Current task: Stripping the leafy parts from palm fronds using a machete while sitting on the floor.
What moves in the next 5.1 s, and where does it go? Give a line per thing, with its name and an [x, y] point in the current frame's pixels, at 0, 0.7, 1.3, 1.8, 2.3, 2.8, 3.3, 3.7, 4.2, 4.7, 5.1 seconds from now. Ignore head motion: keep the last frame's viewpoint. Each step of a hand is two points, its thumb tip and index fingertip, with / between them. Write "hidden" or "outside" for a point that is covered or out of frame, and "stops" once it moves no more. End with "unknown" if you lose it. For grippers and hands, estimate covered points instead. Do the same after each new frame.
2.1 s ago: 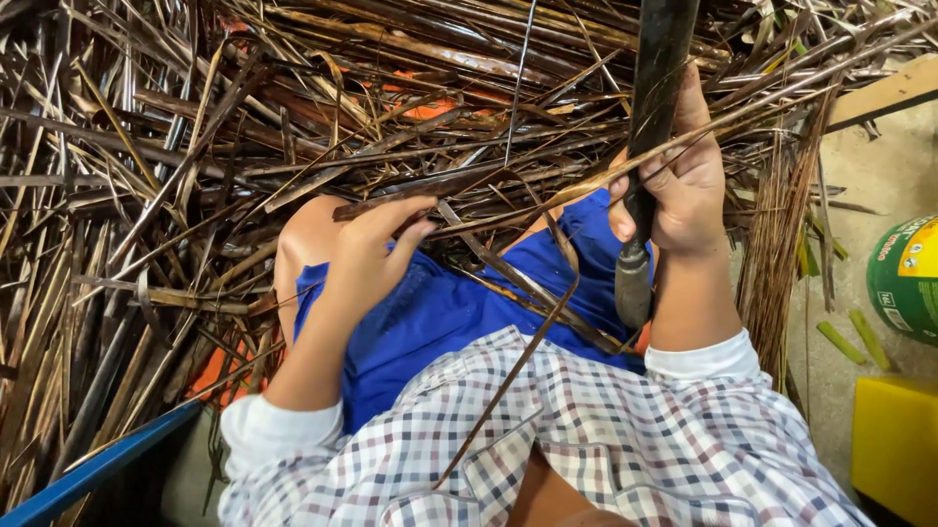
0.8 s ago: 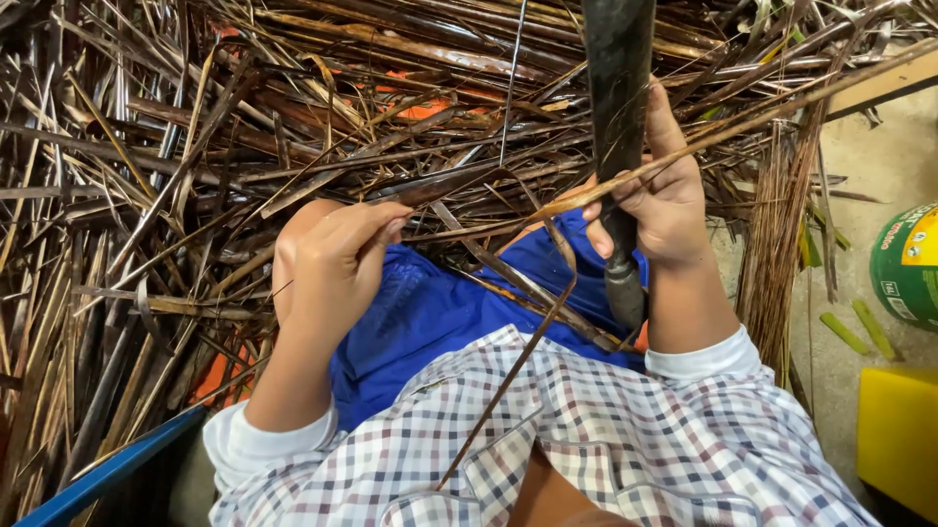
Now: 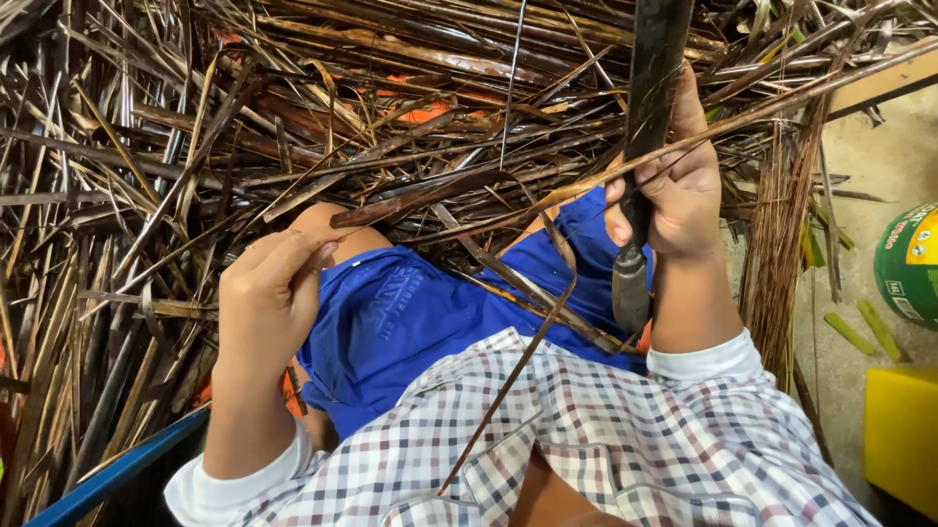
machete: [652, 102] [720, 99] [711, 169] [830, 194] [481, 148] [468, 148] [458, 159] [463, 154] [446, 171] [450, 173] [506, 153]
thin brown palm leaflet: [506, 167] [370, 149] [234, 117] [228, 59] [533, 54] [581, 144] [525, 125] [507, 119] [509, 142] [492, 146] [483, 149]
left hand: [316, 246]/[337, 241] [50, 211]/[58, 190] [136, 227]/[147, 222] [0, 279]/[21, 253] [318, 194]/[327, 186] [395, 215]/[408, 195] [451, 206]/[457, 208] [427, 202]/[438, 200] [446, 193]/[460, 195] [436, 199]/[454, 189] [425, 195]/[428, 190]
right hand: [644, 166]/[690, 72] [701, 115]/[748, 66] [707, 164]/[716, 161] [811, 199]/[826, 195] [520, 221]/[519, 133] [489, 203]/[480, 131] [485, 223]/[476, 150] [491, 228]/[488, 147] [486, 247]/[480, 160] [494, 251]/[478, 190] [523, 197]/[512, 167]

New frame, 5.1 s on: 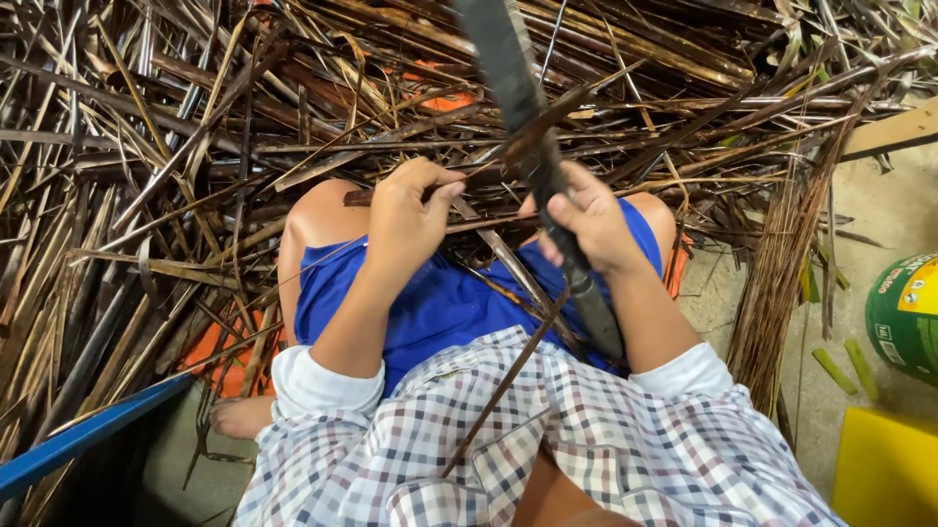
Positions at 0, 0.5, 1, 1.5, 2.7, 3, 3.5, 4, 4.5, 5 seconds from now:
machete: [535, 154] [474, 180] [563, 163] [517, 225] [521, 242] stops
thin brown palm leaflet: [513, 146] [493, 148] [497, 138] [467, 158] [809, 316] [792, 307] hidden hidden hidden hidden
long glossy brown palm leaflet: hidden hidden hidden hidden hidden hidden hidden hidden outside [553, 66]
left hand: [456, 184]/[460, 180] [438, 176]/[441, 175] [426, 181]/[426, 182] [434, 182]/[436, 183] [329, 161]/[338, 163] [352, 182]/[367, 175] [410, 187]/[417, 167] [416, 187]/[427, 164] [432, 184]/[437, 161] [473, 225]/[482, 223]
right hand: [552, 199]/[544, 168] [507, 251]/[508, 226] [561, 195]/[560, 184] [515, 225]/[513, 210] [788, 411]/[783, 408] [767, 408]/[791, 411] [573, 96]/[561, 90] [503, 96]/[508, 95] outside [567, 56]/outside

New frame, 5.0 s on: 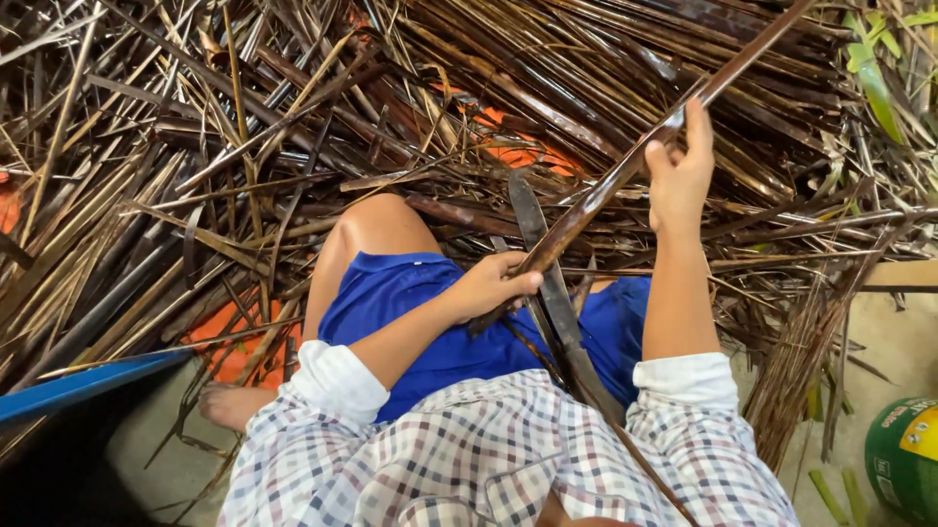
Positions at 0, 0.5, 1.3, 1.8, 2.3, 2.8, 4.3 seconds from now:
machete: [554, 293] [554, 293] [537, 278] [556, 222] [512, 226] stops
long glossy brown palm leaflet: [645, 149] [523, 105] [491, 93] [507, 122] [641, 159] [648, 171] [580, 166]
left hand: [534, 272]/[539, 272] [481, 216]/[498, 221] [467, 206]/[473, 198] [480, 213]/[484, 199] [514, 240]/[519, 234] [512, 242]/[517, 262] [519, 251]/[518, 233]
right hand: [657, 143]/[700, 102] [559, 234]/[563, 234] [527, 269]/[530, 234] [565, 261]/[563, 227] [535, 275]/[533, 229] [544, 293]/[538, 238] [535, 275]/[536, 225]

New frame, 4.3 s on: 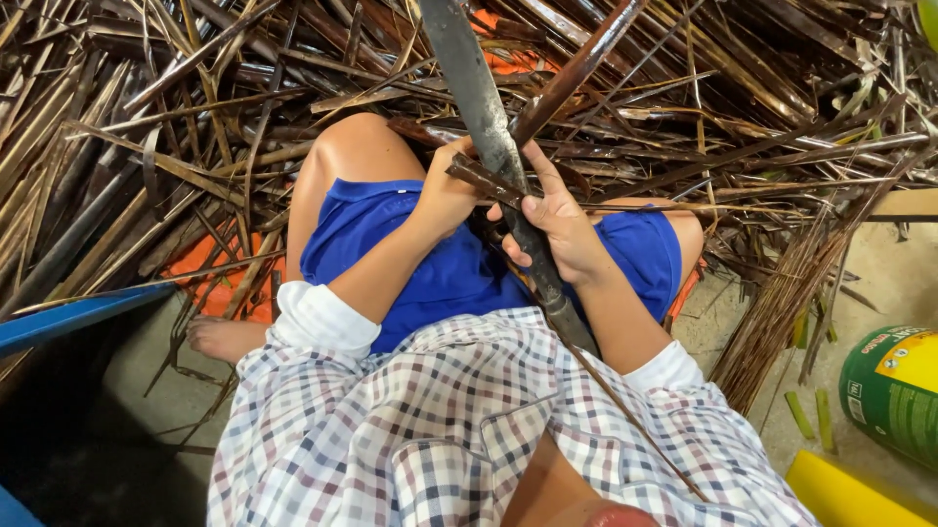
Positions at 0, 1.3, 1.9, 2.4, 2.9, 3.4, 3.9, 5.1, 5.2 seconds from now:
machete: [495, 151] [517, 143] [580, 128] [660, 128] [724, 153] [768, 185] [693, 122] [519, 141] [517, 141]
long glossy brown palm leaflet: [579, 70] [613, 75] [649, 74] [638, 113] [541, 128] [118, 123] outside [726, 84] [724, 82]
left hand: [507, 175]/[506, 154] [492, 179]/[491, 171] [457, 200]/[457, 198] [378, 174]/[379, 169] [184, 136]/[202, 116] [64, 161]/[59, 156] [450, 129]/[448, 101] [516, 165]/[533, 174] [515, 166]/[531, 175]
right hand: [523, 201]/[526, 144] [539, 188]/[544, 138] [590, 157]/[603, 110] [659, 136]/[681, 103] [727, 154]/[742, 127] [787, 180]/[802, 159] [686, 175]/[697, 153] [558, 200]/[553, 133] [557, 201]/[554, 135]

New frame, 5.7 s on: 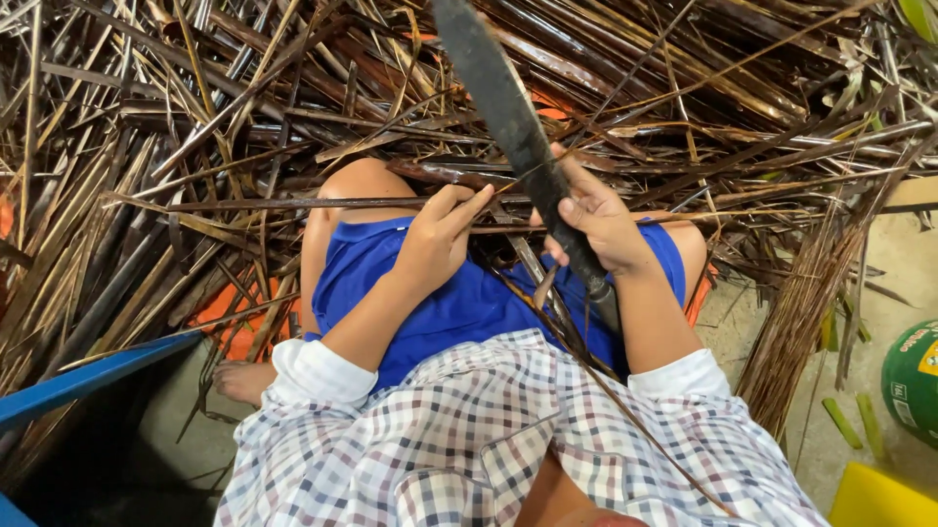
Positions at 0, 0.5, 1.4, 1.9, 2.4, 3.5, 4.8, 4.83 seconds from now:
machete: [531, 154] [583, 141] [531, 164] [561, 163] [637, 142] [484, 187] [501, 184] [501, 184]
long glossy brown palm leaflet: [660, 100] [618, 120] [658, 120] [640, 118] [630, 122] [583, 116] [583, 150] [584, 149]
left hand: [470, 210]/[489, 191] [429, 225]/[449, 208] [482, 212]/[487, 198] [455, 227]/[464, 222] [413, 218]/[409, 208] [473, 198]/[485, 201] [486, 199]/[485, 199] [486, 200]/[485, 201]
right hand: [558, 206]/[554, 145] [598, 182]/[603, 130] [561, 229]/[562, 155] [577, 207]/[580, 142] [642, 176]/[651, 114] [515, 229]/[512, 177] [531, 237]/[522, 173] [531, 237]/[522, 172]

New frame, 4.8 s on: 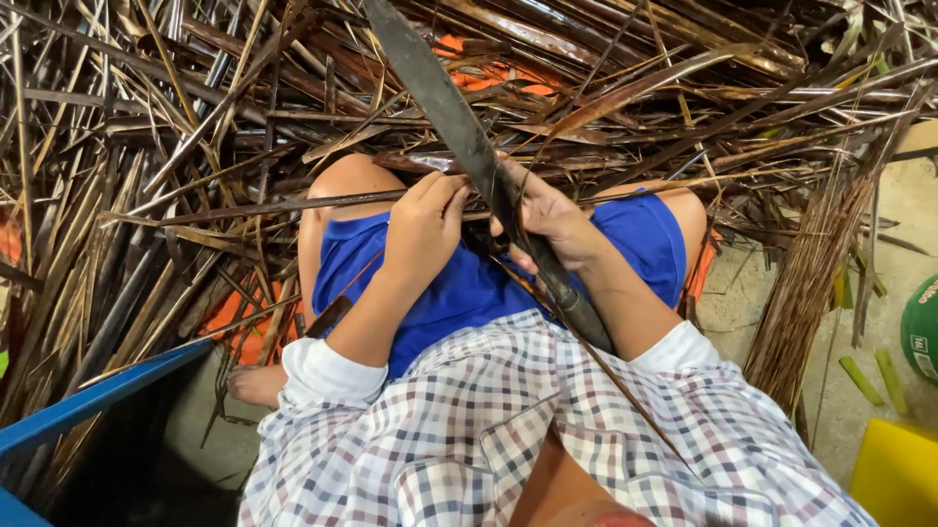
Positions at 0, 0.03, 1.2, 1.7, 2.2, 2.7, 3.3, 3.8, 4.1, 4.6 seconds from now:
machete: [484, 168] [484, 168] [626, 125] [658, 124] [685, 134] [699, 123] [471, 168] [493, 151] [473, 164] [526, 145]
long glossy brown palm leaflet: [564, 124] [564, 124] [559, 139] [498, 153] [456, 158] [271, 90] [590, 104] [601, 99] [585, 109] [582, 119]
left hand: [468, 185]/[468, 185] [468, 186]/[468, 186] [385, 233]/[386, 230] [269, 233]/[285, 233] [162, 241]/[196, 233] [164, 222]/[173, 211] [499, 177]/[503, 173] [497, 185]/[505, 179] [483, 191]/[489, 190] [497, 182]/[504, 180]
right hand: [519, 220]/[504, 154] [519, 219]/[505, 153] [632, 142]/[635, 90] [666, 121]/[675, 78] [700, 116]/[704, 68] [707, 117]/[733, 63] [531, 237]/[530, 152] [541, 228]/[541, 148] [530, 230]/[523, 159] [560, 212]/[556, 142]

